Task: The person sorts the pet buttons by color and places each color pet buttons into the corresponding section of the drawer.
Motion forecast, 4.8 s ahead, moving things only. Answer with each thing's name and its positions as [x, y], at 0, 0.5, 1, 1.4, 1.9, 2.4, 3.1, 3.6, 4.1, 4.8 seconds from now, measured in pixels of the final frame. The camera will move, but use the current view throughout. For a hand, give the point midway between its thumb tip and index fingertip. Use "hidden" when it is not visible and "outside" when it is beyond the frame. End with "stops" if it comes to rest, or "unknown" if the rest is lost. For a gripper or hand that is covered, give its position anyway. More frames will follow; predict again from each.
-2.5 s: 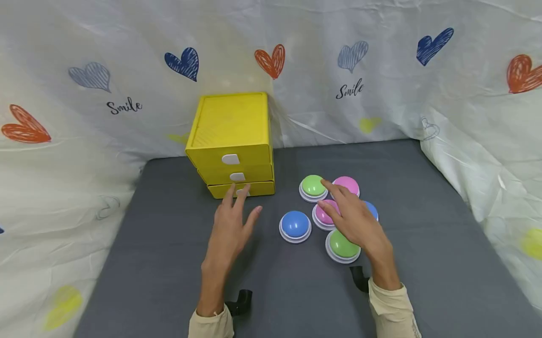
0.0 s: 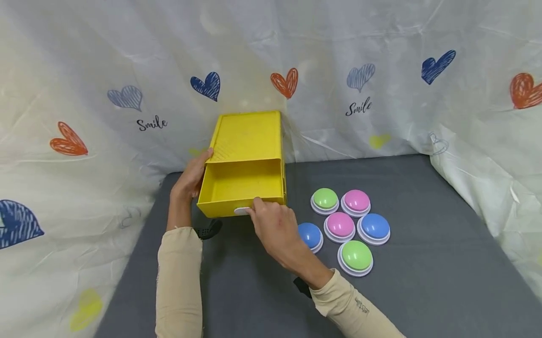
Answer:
blue pet button: [308, 238] [308, 238] [305, 235] [308, 220] [294, 181] [229, 176] [221, 193] [228, 191] stops
right hand: [238, 212] [283, 217] [283, 233] [290, 218] [274, 179] [211, 177] [204, 191] [208, 186] [260, 183] [349, 210]

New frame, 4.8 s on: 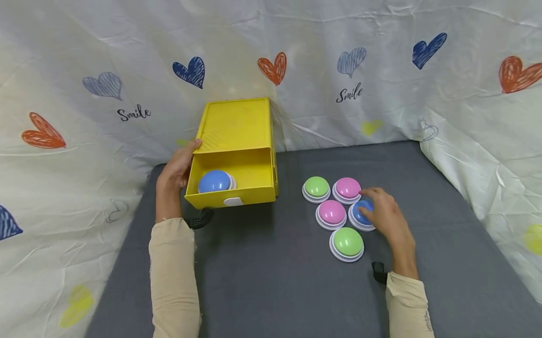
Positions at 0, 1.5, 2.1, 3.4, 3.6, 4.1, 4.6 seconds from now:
yellow top drawer with white handle: [233, 188] [233, 188] [233, 188] [231, 189] [232, 186] [234, 161] [234, 160]
blue pet button: [363, 214] [320, 177] [246, 171] [253, 176] [253, 176] hidden hidden
right hand: [339, 200] [296, 178] [225, 174] [216, 201] [218, 194] [222, 164] [225, 164]

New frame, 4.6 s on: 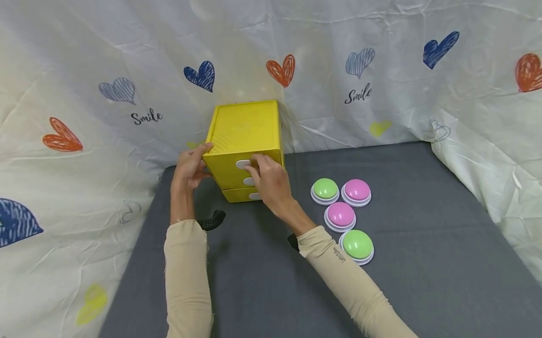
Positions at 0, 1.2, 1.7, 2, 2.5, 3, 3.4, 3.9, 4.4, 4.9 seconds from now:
yellow middle drawer with white handle: [246, 180] [247, 190] [246, 196] stops
green pet button: [325, 191] [325, 191] [325, 191] [325, 191] [325, 191] [325, 191] [320, 192] [320, 192] [321, 183] [317, 173]
right hand: [234, 166] [236, 198] [235, 208] [235, 212] [247, 204] [296, 174] [299, 190] [299, 189] [302, 180] [298, 170]

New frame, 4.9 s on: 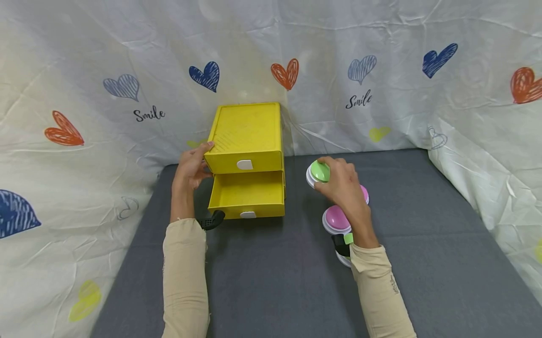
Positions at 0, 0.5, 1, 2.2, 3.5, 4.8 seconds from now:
green pet button: [320, 174] [304, 176] [283, 183] [247, 189] [230, 198] [235, 198]
right hand: [299, 172] [284, 175] [265, 182] [228, 187] [214, 193] [284, 197]

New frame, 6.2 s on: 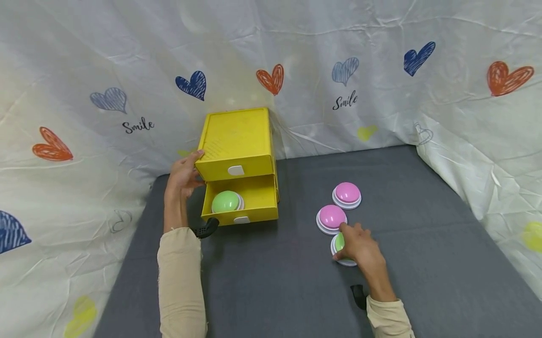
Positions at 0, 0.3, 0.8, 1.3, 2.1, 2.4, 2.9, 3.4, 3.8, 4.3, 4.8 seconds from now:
green pet button: [345, 248] [344, 248] [348, 236] [342, 218] [337, 201] [331, 201] [325, 200] [322, 199] [315, 201] [304, 201] [289, 201]
right hand: [319, 242] [319, 241] [324, 231] [321, 216] [314, 198] [309, 198] [302, 198] [300, 198] [295, 197] [286, 198] [271, 199]

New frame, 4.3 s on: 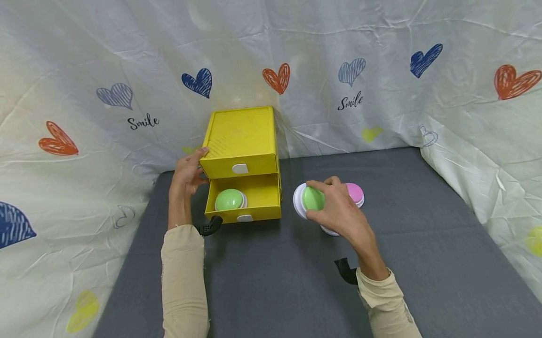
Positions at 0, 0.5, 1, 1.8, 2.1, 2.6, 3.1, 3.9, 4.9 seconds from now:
yellow middle drawer with white handle: [245, 207] [245, 207] [245, 207] [245, 207] [245, 207] [245, 207] [245, 207] [242, 200] [244, 184]
green pet button: [310, 201] [295, 200] [279, 195] [257, 187] [257, 193] [255, 199] [258, 194] [258, 194] hidden
right hand: [291, 197] [276, 199] [262, 194] [240, 187] [240, 196] [241, 196] [237, 192] [231, 205] [232, 184]

